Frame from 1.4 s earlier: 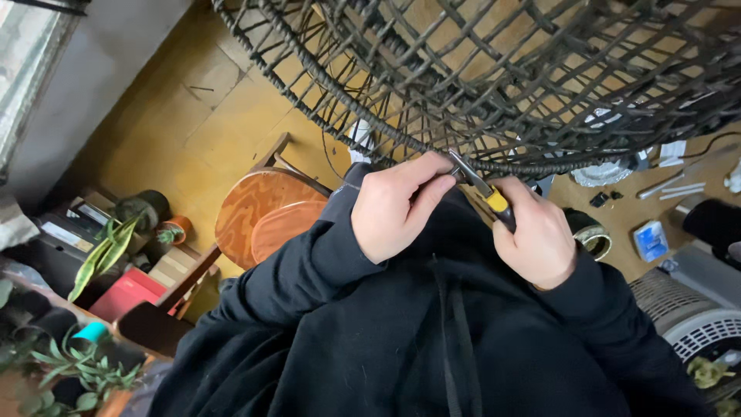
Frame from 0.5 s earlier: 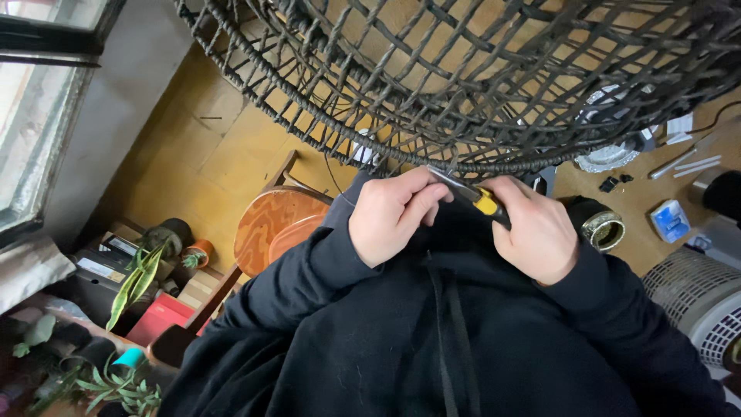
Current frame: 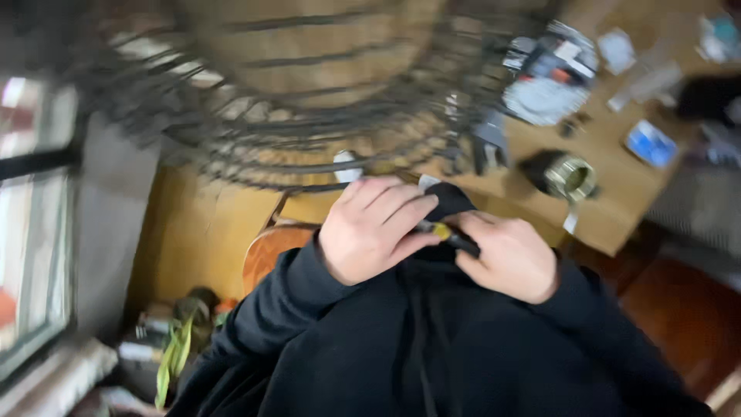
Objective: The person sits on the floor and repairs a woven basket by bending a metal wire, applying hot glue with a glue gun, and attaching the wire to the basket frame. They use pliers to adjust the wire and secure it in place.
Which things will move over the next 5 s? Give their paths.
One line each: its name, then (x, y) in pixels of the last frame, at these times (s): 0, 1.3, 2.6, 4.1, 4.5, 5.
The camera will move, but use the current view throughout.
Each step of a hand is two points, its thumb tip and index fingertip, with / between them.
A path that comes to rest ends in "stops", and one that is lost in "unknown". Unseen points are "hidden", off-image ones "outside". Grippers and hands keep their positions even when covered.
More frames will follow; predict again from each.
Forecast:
yellow and black pliers: (442, 233) (643, 225) (589, 172) stops
black and orange hot glue gun: (558, 64) (558, 64) (558, 64) (557, 70) (694, 90) (722, 136)
small black patch: hidden (582, 191) (738, 241) (604, 135) (647, 149) (675, 179)
left hand: (441, 237)/(432, 201) (609, 247)/(608, 241) outside (603, 134)/(597, 150) (644, 148)/(642, 177) (666, 179)/(664, 209)
right hand: (462, 250)/(452, 223) (591, 197)/(584, 188) outside (573, 87)/(581, 64) (680, 129)/(699, 93) (712, 150)/(735, 126)

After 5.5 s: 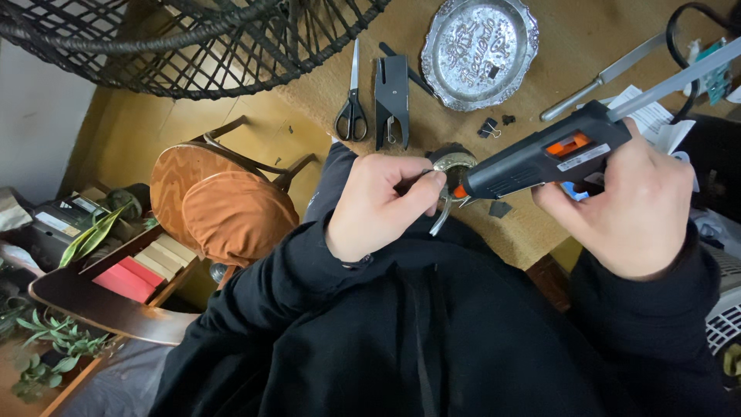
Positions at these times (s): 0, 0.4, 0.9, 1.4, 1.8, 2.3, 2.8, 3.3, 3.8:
black and orange hot glue gun: (553, 154) (550, 152) (550, 147) (549, 146) (546, 147) (545, 140) (546, 138) (547, 128) (535, 123)
small black patch: (449, 180) (450, 176) (449, 173) (447, 173) (430, 159) (447, 171) (447, 170) (448, 168) (437, 147)
left hand: (440, 176)/(428, 214) (439, 173)/(429, 211) (438, 169)/(425, 207) (436, 167)/(424, 206) (424, 152)/(408, 190) (436, 164)/(420, 201) (436, 164)/(420, 200) (437, 166)/(418, 203) (425, 141)/(432, 174)
right hand: (546, 173)/(583, 143) (546, 169)/(593, 152) (549, 166)/(587, 140) (548, 165)/(590, 149) (545, 166)/(594, 162) (545, 163)/(592, 156) (543, 162)/(590, 152) (526, 159)/(575, 134) (509, 172)/(573, 110)

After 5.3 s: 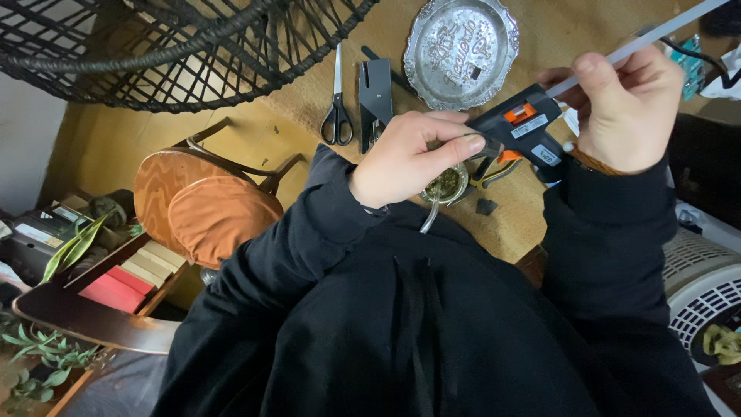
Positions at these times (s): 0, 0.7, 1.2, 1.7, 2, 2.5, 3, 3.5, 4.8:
black and orange hot glue gun: (521, 125) (499, 126) (508, 122) (514, 118) (515, 117) (510, 116) (515, 111) (517, 109) (539, 106)
small black patch: (490, 148) (467, 150) (475, 145) (482, 140) (482, 139) (478, 139) (483, 133) (491, 129) (439, 127)
left hand: (477, 142)/(490, 140) (458, 145)/(469, 152) (468, 138)/(455, 159) (474, 132)/(482, 141) (474, 131)/(486, 134) (471, 129)/(483, 133) (475, 123)/(485, 128) (486, 118)/(472, 140) (427, 118)/(422, 159)
right hand: (578, 58)/(590, 76) (544, 82)/(530, 75) (551, 74)/(547, 82) (555, 67)/(560, 81) (551, 63)/(563, 80) (552, 72)/(536, 70) (550, 64)/(555, 76) (543, 57)/(557, 77) (533, 122)/(587, 97)

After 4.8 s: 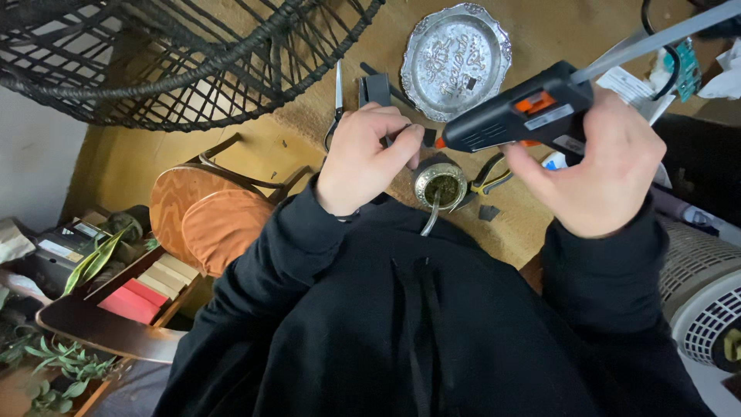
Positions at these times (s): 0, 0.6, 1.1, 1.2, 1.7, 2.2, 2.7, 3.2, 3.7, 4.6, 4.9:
black and orange hot glue gun: (523, 115) (524, 114) (522, 112) (522, 112) (518, 111) (516, 109) (519, 104) (520, 103) (517, 111) (520, 102) (518, 100)
right hand: (519, 129)/(567, 105) (529, 132)/(578, 116) (533, 130)/(580, 131) (532, 131)/(581, 126) (531, 130)/(575, 129) (530, 126)/(574, 119) (530, 122)/(577, 121) (530, 124)/(575, 115) (528, 123)/(567, 124) (530, 119)/(572, 117) (527, 120)/(571, 112)

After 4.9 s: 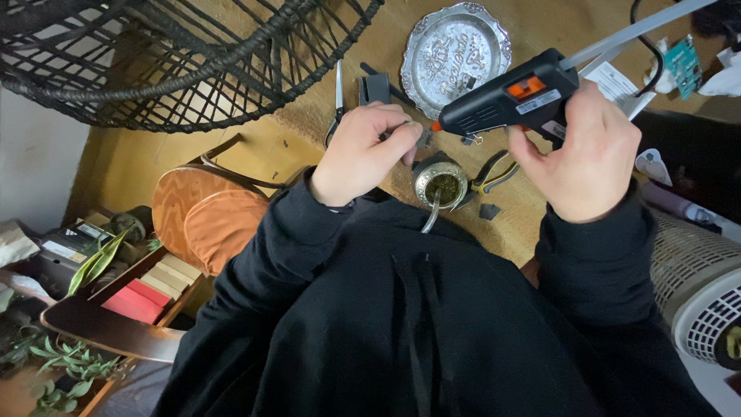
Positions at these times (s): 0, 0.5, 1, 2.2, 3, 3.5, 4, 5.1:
black and orange hot glue gun: (516, 100) (515, 96) (516, 88) (446, 66) stops
small black patch: (425, 137) (422, 137) (418, 126) (116, 162) outside (72, 108) (72, 96) (42, 103)
black-wrapped metal wire: hidden hidden hidden hidden (77, 75) (103, 90) (102, 98) (79, 103)
left hand: (417, 126)/(407, 165) (416, 126)/(406, 164) (410, 117)/(405, 156) (115, 172)/(139, 175) outside (51, 112)/(81, 96) (48, 95)/(81, 83) (21, 104)/(49, 78)
right hand: (525, 119)/(569, 111) (524, 116)/(566, 112) (518, 108)/(557, 102) (244, 176)/(224, 153) (84, 89)/(104, 92) (96, 106)/(136, 109) (103, 111)/(118, 113) (107, 117)/(131, 113)

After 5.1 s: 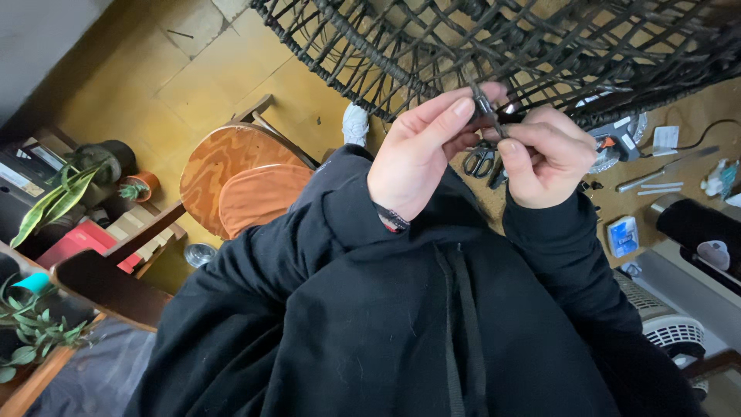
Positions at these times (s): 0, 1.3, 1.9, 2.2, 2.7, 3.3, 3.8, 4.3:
small black patch: (479, 111) (462, 113) (464, 102) (445, 67) (448, 64) (447, 69) (439, 78) (444, 52)
black-wrapped metal wire: (491, 116) (485, 131) (436, 147) (370, 161) (348, 162) (344, 162) (418, 229) hidden
black-handled scissors: (482, 156) (482, 156) (482, 156) (482, 156) (482, 156) (482, 156) (491, 147) (500, 221)
left hand: (465, 107)/(494, 88) (446, 129)/(469, 100) (461, 120)/(460, 98) (435, 79)/(438, 77) (420, 63)/(447, 57) (403, 57)/(460, 61) (386, 67)/(447, 79) (415, 102)/(419, 26)
right hand: (504, 136)/(497, 131) (485, 157)/(476, 154) (419, 174)/(435, 172) (507, 143)/(481, 151) (465, 85)/(482, 51) (552, 115)/(553, 111) (476, 168)/(495, 158) (507, 248)/(516, 227)

